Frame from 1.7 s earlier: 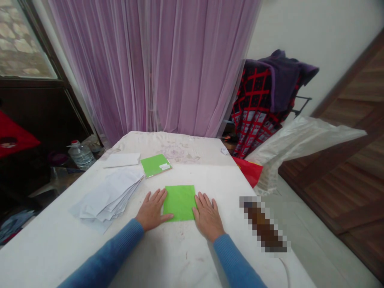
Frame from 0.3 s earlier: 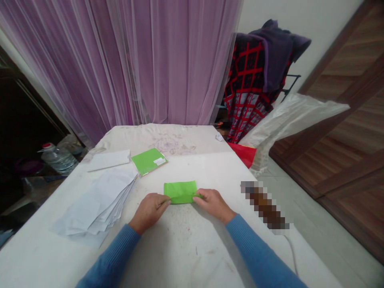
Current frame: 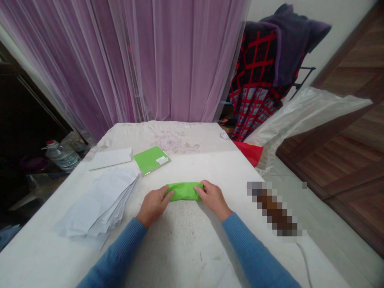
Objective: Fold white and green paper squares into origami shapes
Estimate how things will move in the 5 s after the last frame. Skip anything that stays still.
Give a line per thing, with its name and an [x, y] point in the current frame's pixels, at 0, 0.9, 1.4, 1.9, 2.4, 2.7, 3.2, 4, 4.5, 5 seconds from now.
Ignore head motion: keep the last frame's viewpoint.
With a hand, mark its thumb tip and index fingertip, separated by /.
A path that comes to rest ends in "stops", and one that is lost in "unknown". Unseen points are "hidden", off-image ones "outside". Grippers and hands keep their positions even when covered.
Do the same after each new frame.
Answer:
green paper square: [183, 191] [182, 198] [182, 197] [182, 197] [182, 197] [182, 197] [182, 197] [184, 194] [163, 142] [153, 149]
left hand: [172, 191]/[170, 196] [170, 196]/[168, 190] [169, 194]/[168, 186] [169, 194]/[167, 185] [169, 195]/[168, 186] [170, 196]/[168, 186] [169, 195]/[168, 186] [164, 187]/[164, 180] [155, 182]/[158, 187] [161, 188]/[163, 187]
right hand: [197, 186]/[198, 190] [194, 190]/[194, 185] [194, 190]/[194, 184] [194, 190]/[194, 185] [195, 191]/[194, 186] [195, 192]/[193, 186] [195, 191]/[194, 186] [197, 190]/[199, 192] [171, 150]/[172, 149] [192, 178]/[191, 179]

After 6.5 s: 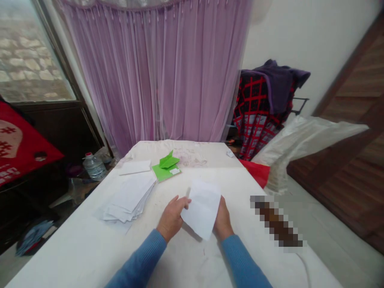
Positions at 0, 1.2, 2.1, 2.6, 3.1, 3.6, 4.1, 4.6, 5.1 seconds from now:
white paper sheet: [201, 208] [194, 205] [197, 206] [193, 206] [192, 208] [191, 207] [194, 208] [198, 204] [195, 207]
left hand: [180, 212]/[189, 210] [185, 212]/[186, 212] [194, 213]/[197, 204] [189, 210]/[192, 200] [182, 210]/[185, 198] [184, 214]/[185, 198] [187, 217]/[186, 198] [194, 218]/[196, 203] [185, 208]/[194, 209]
right hand: [210, 203]/[213, 191] [206, 210]/[204, 214] [203, 203]/[203, 193] [196, 211]/[195, 199] [200, 212]/[201, 200] [196, 215]/[195, 203] [203, 203]/[202, 199] [206, 200]/[209, 199] [211, 219]/[201, 203]

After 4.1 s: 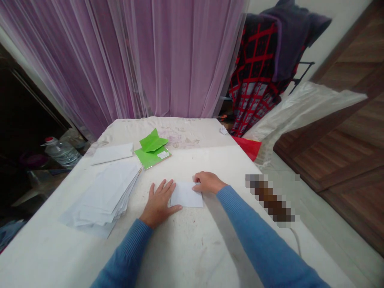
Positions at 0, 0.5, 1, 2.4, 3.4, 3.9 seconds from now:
white paper sheet: [187, 194] [191, 191] [188, 195] [187, 188] [181, 189] [185, 188]
left hand: [179, 205]/[177, 184] [187, 206]/[189, 191] [177, 198]/[186, 198] [185, 201]/[186, 189] [175, 194]/[179, 185] [171, 193]/[173, 182]
right hand: [196, 188]/[195, 184] [200, 185]/[203, 184] [206, 206]/[195, 192] [195, 187]/[194, 181] [181, 209]/[179, 192] [192, 206]/[194, 191]

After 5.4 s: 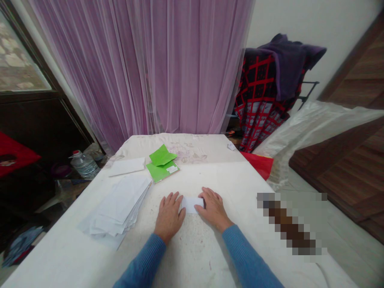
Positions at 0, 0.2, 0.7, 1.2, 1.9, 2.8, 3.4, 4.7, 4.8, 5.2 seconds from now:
white paper sheet: [192, 205] [192, 205] [196, 200] [198, 196] [191, 206] [194, 210] [190, 207] stops
left hand: [182, 208]/[183, 196] [182, 208]/[183, 196] [184, 208]/[185, 198] [182, 207]/[181, 194] [178, 207]/[183, 199] [178, 207]/[183, 196] [177, 204]/[174, 189] [179, 201]/[180, 188] [179, 201]/[182, 188] [184, 206]/[189, 203]
right hand: [199, 205]/[199, 200] [201, 203]/[200, 200] [207, 197]/[206, 198] [210, 197]/[207, 196] [188, 220]/[185, 216] [206, 212]/[203, 216] [201, 207]/[200, 194] [199, 198]/[197, 192] [200, 198]/[197, 195] [202, 201]/[194, 200]

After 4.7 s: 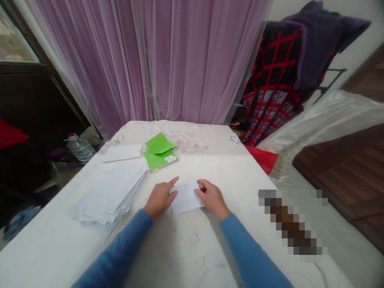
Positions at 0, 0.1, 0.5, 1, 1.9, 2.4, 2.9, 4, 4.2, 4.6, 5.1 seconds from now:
white paper sheet: [187, 198] [187, 197] [189, 199] [189, 201] [188, 201] [188, 200] [190, 200] [190, 195] [190, 190] [187, 190] [184, 192]
left hand: [175, 191]/[178, 178] [175, 191]/[179, 179] [180, 197]/[186, 194] [179, 197]/[189, 188] [179, 197]/[187, 189] [179, 197]/[188, 188] [179, 196]/[187, 189] [182, 195]/[188, 188] [186, 199]/[191, 193] [181, 191]/[181, 182] [175, 188]/[174, 184]
right hand: [197, 190]/[195, 184] [198, 190]/[195, 186] [199, 193]/[192, 191] [200, 197]/[190, 196] [195, 197]/[190, 197] [192, 195]/[188, 193] [199, 197]/[196, 200] [200, 192]/[201, 197] [202, 191]/[203, 196] [198, 195]/[191, 192] [197, 196]/[187, 192]

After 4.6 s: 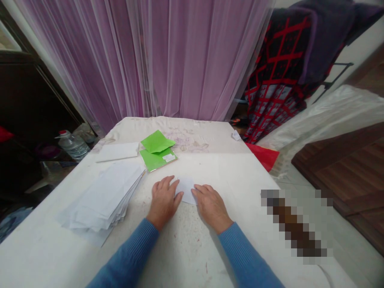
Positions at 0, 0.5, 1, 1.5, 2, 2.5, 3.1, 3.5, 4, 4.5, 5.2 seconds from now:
white paper sheet: [187, 191] [183, 193] [181, 196] stops
left hand: [181, 192]/[180, 183] [174, 189]/[173, 185] [173, 191]/[175, 187] [173, 191]/[175, 188] [174, 191]/[178, 186] [182, 198]/[185, 191] [179, 197]/[184, 188] [179, 198]/[185, 188] [180, 196]/[183, 185] [182, 190]/[186, 181] [176, 200]/[180, 191]
right hand: [198, 196]/[190, 193] [197, 197]/[187, 194] [196, 199]/[185, 195] [196, 200]/[185, 196] [196, 200]/[186, 196] [196, 200]/[186, 195] [196, 200]/[185, 193] [196, 201]/[185, 195] [191, 201]/[186, 198] stops

